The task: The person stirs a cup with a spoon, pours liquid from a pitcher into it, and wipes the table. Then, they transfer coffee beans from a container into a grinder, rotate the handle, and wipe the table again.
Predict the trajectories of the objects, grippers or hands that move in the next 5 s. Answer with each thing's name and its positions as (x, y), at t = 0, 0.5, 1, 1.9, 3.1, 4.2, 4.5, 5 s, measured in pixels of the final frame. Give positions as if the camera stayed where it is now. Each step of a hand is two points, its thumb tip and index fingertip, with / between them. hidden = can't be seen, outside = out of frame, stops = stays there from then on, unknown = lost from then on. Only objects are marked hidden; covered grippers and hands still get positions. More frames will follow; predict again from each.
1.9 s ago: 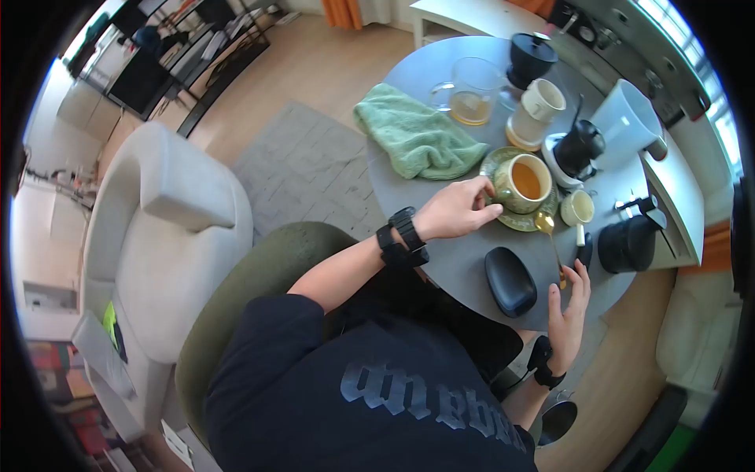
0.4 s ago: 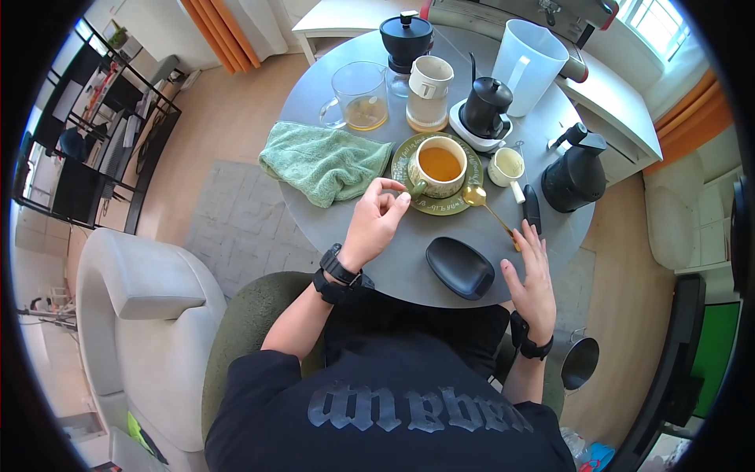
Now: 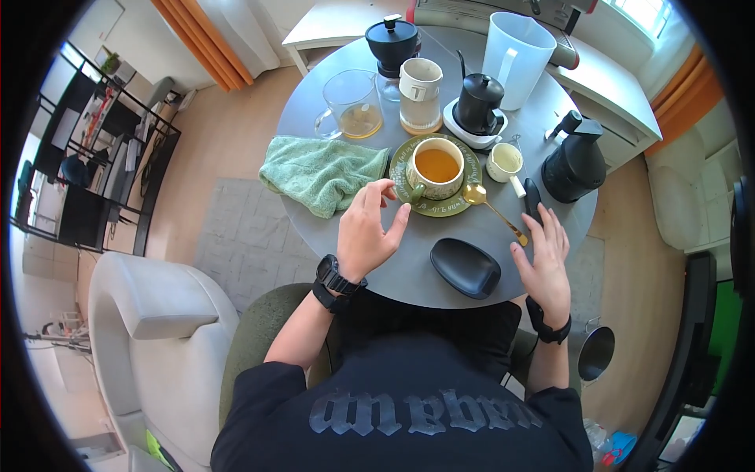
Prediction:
gold spoon: (494, 210) (492, 208) (504, 191) (452, 161) (466, 181) (481, 175) (497, 198) (491, 206)
left hand: (406, 209)/(392, 183) (432, 221)/(407, 148) (449, 208)/(417, 133) (448, 196)/(436, 131) (450, 188)/(436, 136) (444, 188)/(430, 139) stops
right hand: (519, 247)/(529, 217) (512, 227)/(518, 220) (525, 209)/(528, 213) (459, 155)/(467, 157) (497, 206)/(493, 195) (505, 203)/(505, 202) (518, 223)/(517, 219) (505, 231)/(507, 228)

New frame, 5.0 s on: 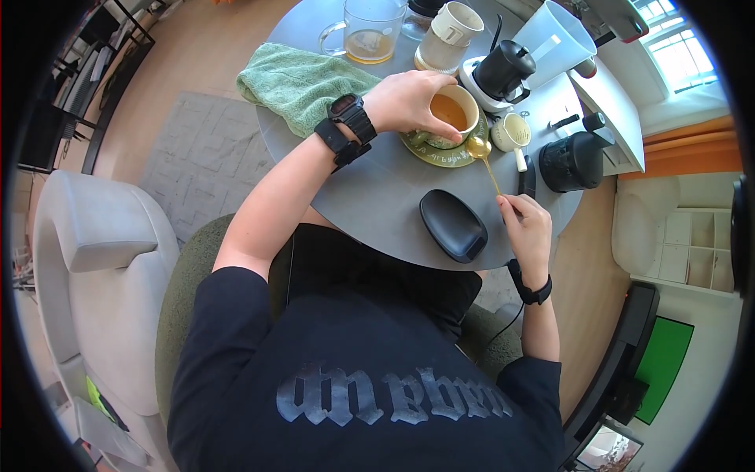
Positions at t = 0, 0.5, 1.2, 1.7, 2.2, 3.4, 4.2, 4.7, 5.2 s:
black coffee grinder with glass jar: (423, 12) (423, 12) (423, 12) (423, 12) (423, 12) (423, 12) outside outside outside
right hand: (502, 200)/(504, 198) (527, 161)/(535, 156) (520, 146)/(502, 159) (520, 161)/(512, 177) (553, 166)/(551, 164) (593, 226)/(611, 213) (593, 222)/(613, 211) (594, 202)/(624, 196) (595, 182)/(629, 173)

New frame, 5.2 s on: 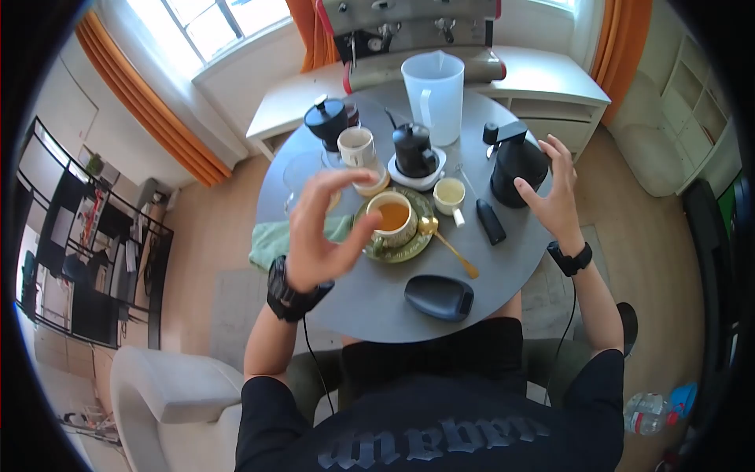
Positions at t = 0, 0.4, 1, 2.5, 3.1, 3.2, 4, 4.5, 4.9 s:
black coffee grinder with glass jar: (329, 130) (329, 130) (332, 123) (352, 307) (361, 282) (360, 281) (365, 279) stops
round black grinder lid: (324, 113) (324, 113) (329, 109) (340, 304) (356, 276) (353, 276) (328, 288) (317, 292) (298, 304)
grinder crank handle with white-topped knob: (321, 103) (321, 103) (319, 103) (327, 297) (354, 269) (355, 268) (356, 265) (353, 255) hidden
left hand: (374, 211)/(361, 169) (356, 259)/(345, 224) (345, 127)/(312, 100) (346, 339)/(352, 253) (371, 316)/(355, 232) (373, 319)/(346, 232) (382, 314)/(344, 251) stops
right hand: (522, 179)/(543, 144) (463, 304)/(464, 276) (449, 323)/(449, 274) (464, 315)/(460, 262) (443, 318)/(439, 240) (426, 318)/(410, 235) (336, 274)/(356, 259) (329, 260)/(348, 251) (352, 299)/(318, 260)

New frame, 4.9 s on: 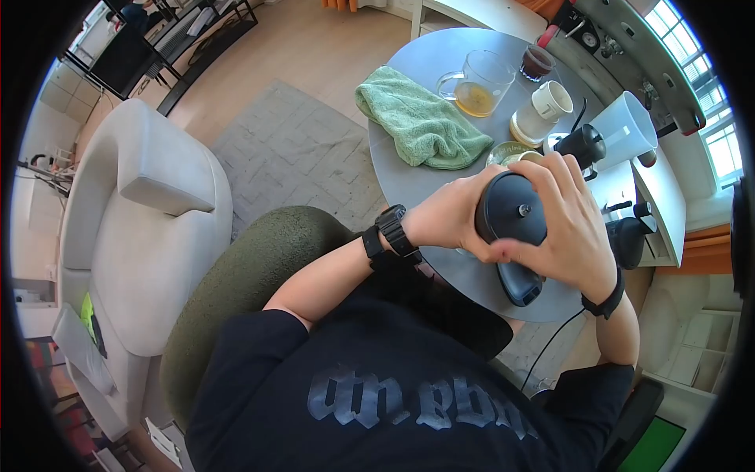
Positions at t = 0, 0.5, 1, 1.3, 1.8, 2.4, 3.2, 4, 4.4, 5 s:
round black grinder lid: (518, 212) (535, 208) (598, 282) (564, 298) (561, 293) stops
black oval bean tray: (519, 280) (519, 280) (519, 280) (519, 280) (519, 280) (519, 280) (566, 271) (571, 249) (571, 242) (573, 240)
right hand: (508, 235)/(520, 174) (528, 251)/(545, 160) (573, 311)/(603, 261) (543, 315)/(578, 285) (574, 300)/(580, 283) (565, 303)/(580, 285) (558, 301)/(593, 269) (550, 279)/(625, 222) (549, 270)/(622, 216) (548, 267)/(621, 213)

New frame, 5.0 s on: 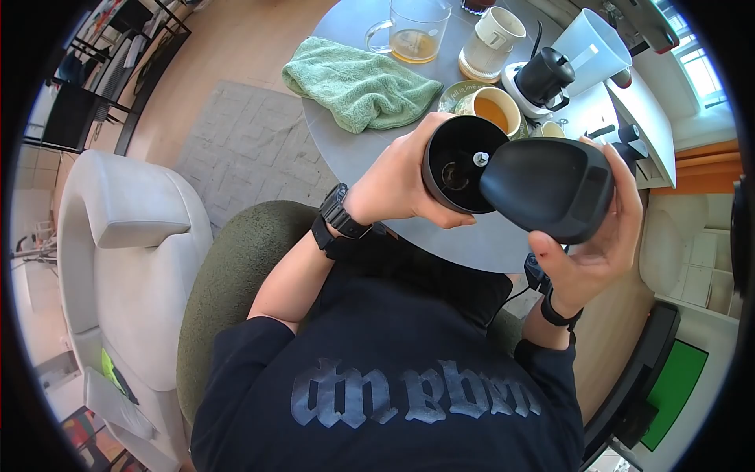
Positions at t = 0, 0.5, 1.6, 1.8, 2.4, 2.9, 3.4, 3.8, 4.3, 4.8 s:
round black grinder lid: (551, 239) (551, 239) (551, 239) (551, 239) (555, 235) (575, 231) (472, 159) stops
grinder crank handle with white-topped knob: hidden hidden (562, 241) (562, 242) (582, 263) (590, 247) (576, 208) (555, 162) (566, 158) (498, 153)
black oval bean tray: (546, 190) (544, 202) (501, 233) stops
right hand: (519, 228)/(606, 144) (529, 256)/(591, 194) (557, 247)/(572, 231) (562, 243)/(570, 233) (561, 250)/(579, 233) (551, 262)/(585, 217) (470, 209)/(497, 114) (570, 151)/(548, 115) (588, 156)/(554, 153) (489, 166)/(494, 127)

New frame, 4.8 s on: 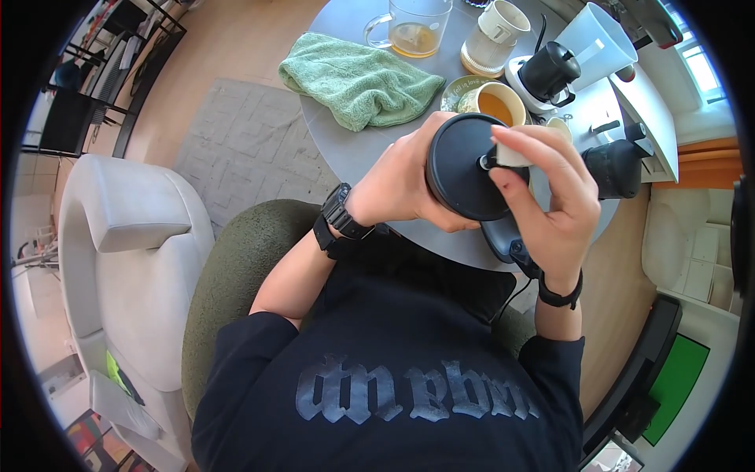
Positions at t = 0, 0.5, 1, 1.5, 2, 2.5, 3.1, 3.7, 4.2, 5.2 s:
black coffee grinder with glass jar: (472, 170) (471, 171) (463, 174) (482, 174) (565, 59) outside outside outside outside outside
round black grinder lid: (477, 166) (476, 166) (477, 166) (501, 173) outside outside outside outside outside outside
grinder crank handle with white-topped knob: (507, 157) (502, 163) (482, 156) (490, 155) outside hidden outside stops
left hand: (471, 222)/(475, 124) (472, 223)/(474, 125) (462, 239)/(466, 112) (494, 224)/(525, 117) (539, 81)/outside unknown
right hand: (497, 170)/(503, 130) (485, 170)/(498, 141) (553, 210)/(577, 186) (578, 271)/(583, 266) (602, 303)/(605, 295) (602, 328)/(604, 322) (589, 344)/(590, 339) (584, 341)/(584, 335) (570, 328)/(569, 322) (564, 250)/(562, 241)

